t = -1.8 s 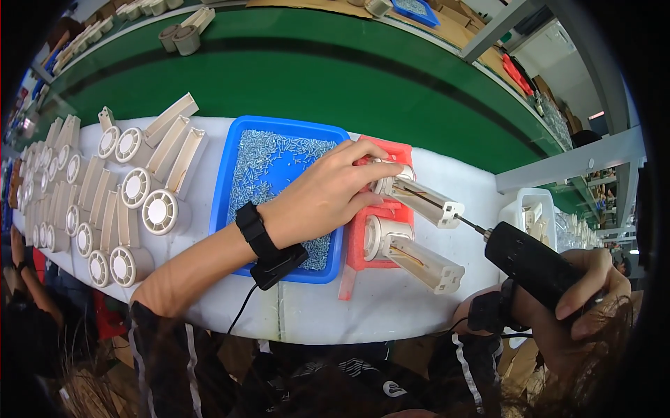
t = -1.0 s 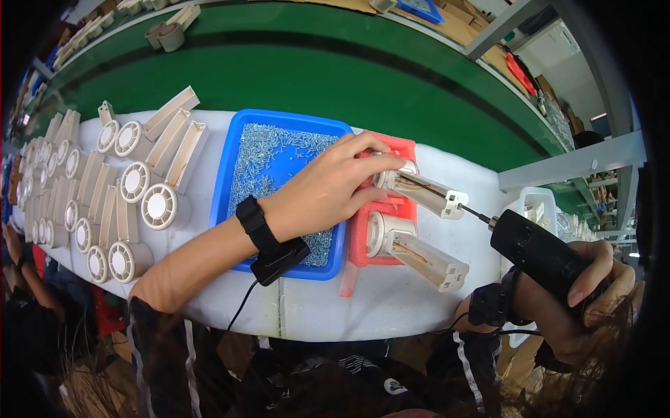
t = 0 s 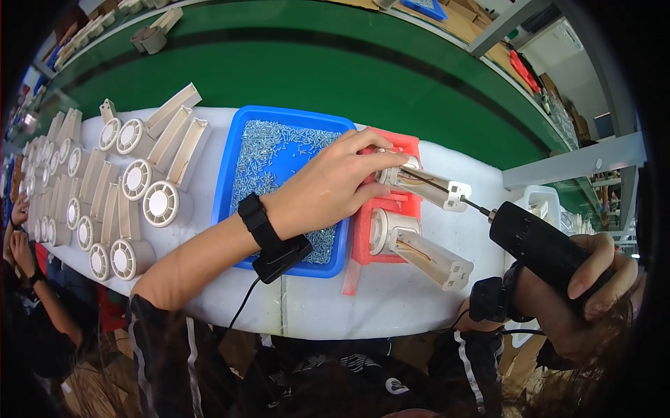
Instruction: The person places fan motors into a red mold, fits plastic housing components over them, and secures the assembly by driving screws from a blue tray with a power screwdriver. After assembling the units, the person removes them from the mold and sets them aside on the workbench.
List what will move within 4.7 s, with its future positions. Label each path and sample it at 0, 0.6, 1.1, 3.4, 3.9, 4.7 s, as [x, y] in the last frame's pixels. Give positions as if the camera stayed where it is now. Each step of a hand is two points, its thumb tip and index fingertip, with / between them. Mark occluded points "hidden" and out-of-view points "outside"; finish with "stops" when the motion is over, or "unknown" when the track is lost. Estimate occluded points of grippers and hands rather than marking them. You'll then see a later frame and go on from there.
black power screwdriver: [539, 248] [543, 264] [543, 257] [566, 228] [575, 172] [534, 137]
assembled white handheld fan: [419, 183] [419, 188] [421, 190] [480, 219] [485, 190] [343, 30]
assembled white handheld fan: [416, 249] [416, 249] [416, 249] [440, 236] [448, 231] [342, 54]
left hand: [383, 190]/[402, 162] [383, 190]/[401, 165] [383, 190]/[404, 166] [415, 250]/[429, 220] [409, 233]/[436, 195] [309, 66]/[321, 47]
right hand: [603, 317]/[594, 314] [590, 346]/[592, 332] [600, 334]/[599, 324] [621, 245]/[626, 243] unknown

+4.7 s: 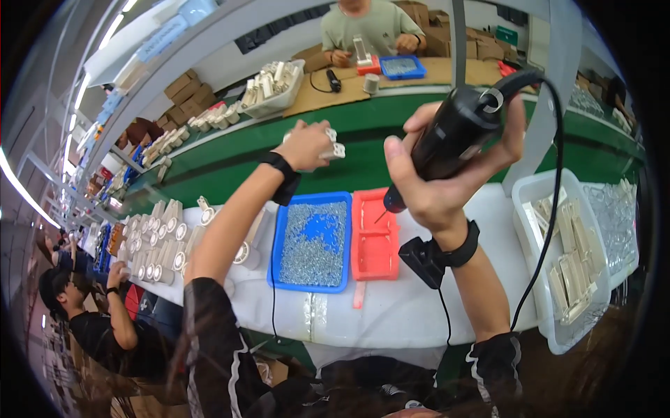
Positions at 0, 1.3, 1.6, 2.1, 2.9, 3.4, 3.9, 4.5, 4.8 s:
black power screwdriver: [445, 141] [554, 156] [539, 179] [551, 200] [494, 181] [495, 282] [497, 283] [492, 280] [508, 273]
assembled white handheld fan: [327, 136] [199, 176] stops
assembled white handheld fan: [331, 153] [193, 188] stops
left hand: [322, 165]/[326, 149] [372, 244]/[371, 208] [377, 247]/[376, 220] [355, 232]/[354, 204] [341, 251]/[338, 240] [330, 235]/[327, 233] [340, 236]/[333, 230] [341, 250]/[344, 228] [342, 247]/[343, 235]
right hand: [387, 140]/[506, 86] [546, 107]/[602, 91] [568, 97]/[579, 79] unknown

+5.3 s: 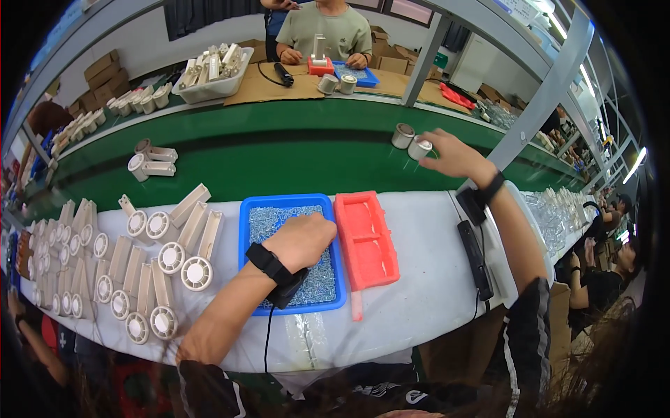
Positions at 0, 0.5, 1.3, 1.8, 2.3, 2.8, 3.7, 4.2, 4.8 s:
white cylindrical fan motor: [420, 148] [407, 148] [376, 216] [357, 210] [367, 215] stops
white cylindrical fan motor: [403, 136] [394, 137] [387, 185] [374, 251] [376, 258] [372, 258] [375, 260] [375, 261] [384, 258]
left hand: [317, 246]/[314, 245] [326, 229]/[324, 222] [381, 238]/[377, 183] [362, 224]/[361, 187] [365, 233]/[358, 204] [349, 241]/[351, 208] [359, 283]/[376, 249] [360, 283]/[375, 249] [379, 276]/[378, 269]
right hand: [424, 163]/[419, 143] [391, 148]/[397, 124] [380, 237]/[375, 196] [391, 269]/[377, 228] [382, 277]/[367, 245] [510, 217]/[519, 196] [506, 239]/[512, 213] [519, 230]/[525, 212] [438, 278]/[441, 257]

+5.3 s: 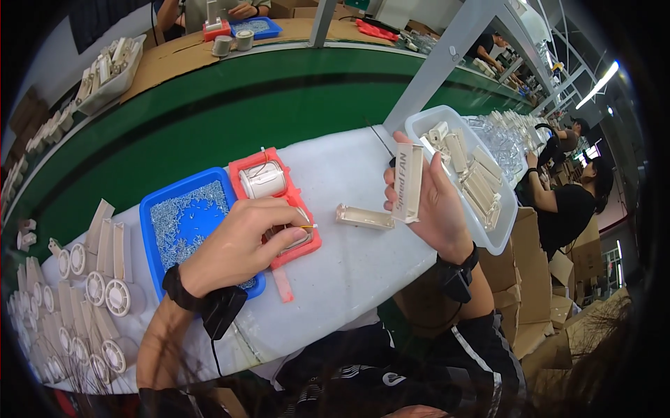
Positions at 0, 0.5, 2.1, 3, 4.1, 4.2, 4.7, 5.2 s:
white plastic handle housing: [407, 183] [360, 212] [316, 213] [328, 223] [313, 241] stops
white plastic handle housing: [364, 217] hidden hidden hidden [302, 167] [303, 166] [286, 153] [286, 160]
left hand: [299, 232]/[300, 227] [302, 238]/[312, 228] [287, 250]/[258, 237] [289, 251]/[263, 238] [281, 189]/[282, 183] [284, 189]/[278, 184] [278, 207]/[245, 204] [280, 209]/[250, 210]
right hand: [425, 155]/[389, 140] [375, 224]/[371, 179] [323, 224]/[298, 197] [319, 235]/[304, 210] [313, 194]/[310, 148] [309, 187]/[303, 143] [284, 177]/[280, 120] [295, 181]/[281, 149]

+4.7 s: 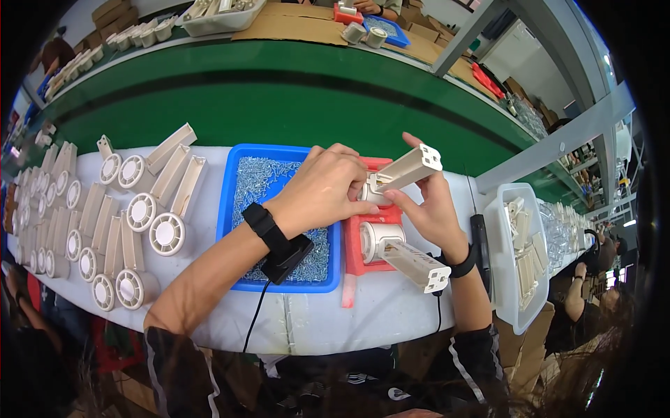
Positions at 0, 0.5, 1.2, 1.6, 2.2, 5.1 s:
black power screwdriver: [481, 251] [481, 251] [481, 251] [481, 251] [481, 251] [548, 303]
white plastic handle housing: [405, 170] [400, 176] [396, 183] [409, 188] [409, 180] [409, 180]
left hand: [369, 213]/[341, 197] [370, 216]/[342, 204] [369, 220]/[341, 205] [369, 213]/[344, 199] [341, 218]/[331, 191] [385, 264]/[403, 231]
right hand: [389, 189]/[409, 136] [395, 196]/[396, 162] [384, 200]/[392, 179] [384, 200]/[390, 167] [477, 320]/[464, 321] unknown

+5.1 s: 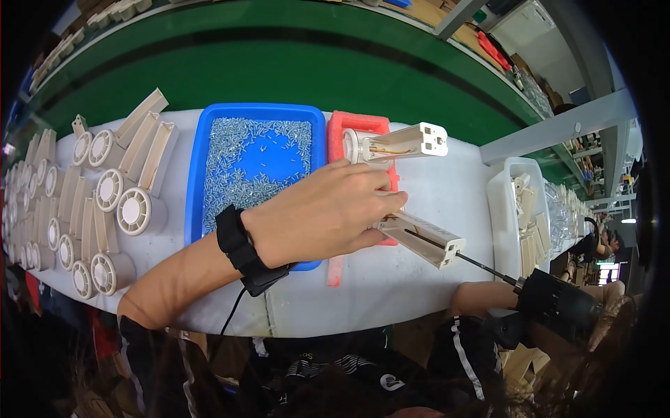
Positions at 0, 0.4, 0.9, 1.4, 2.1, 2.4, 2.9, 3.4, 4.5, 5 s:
black power screwdriver: [560, 305] [549, 290] [543, 292] [537, 293] [550, 283] [548, 283] [540, 285] [554, 285] [548, 298] [594, 281]
white plastic handle housing: [424, 238] [428, 238] [426, 238] [424, 236] [425, 232] [425, 233] [423, 231] [424, 236] [421, 237] [409, 246]
white plastic handle housing: [408, 143] [408, 143] [408, 143] [408, 143] [408, 143] [408, 143] [408, 143] [408, 143] [408, 143] [414, 113]
left hand: [378, 237]/[400, 201] [380, 238]/[401, 202] [378, 238]/[400, 202] [379, 238]/[400, 202] [383, 234]/[385, 204] [387, 236]/[387, 205] [377, 234]/[398, 200] [378, 235]/[399, 202] [376, 237]/[399, 203] [368, 167]/[376, 131]

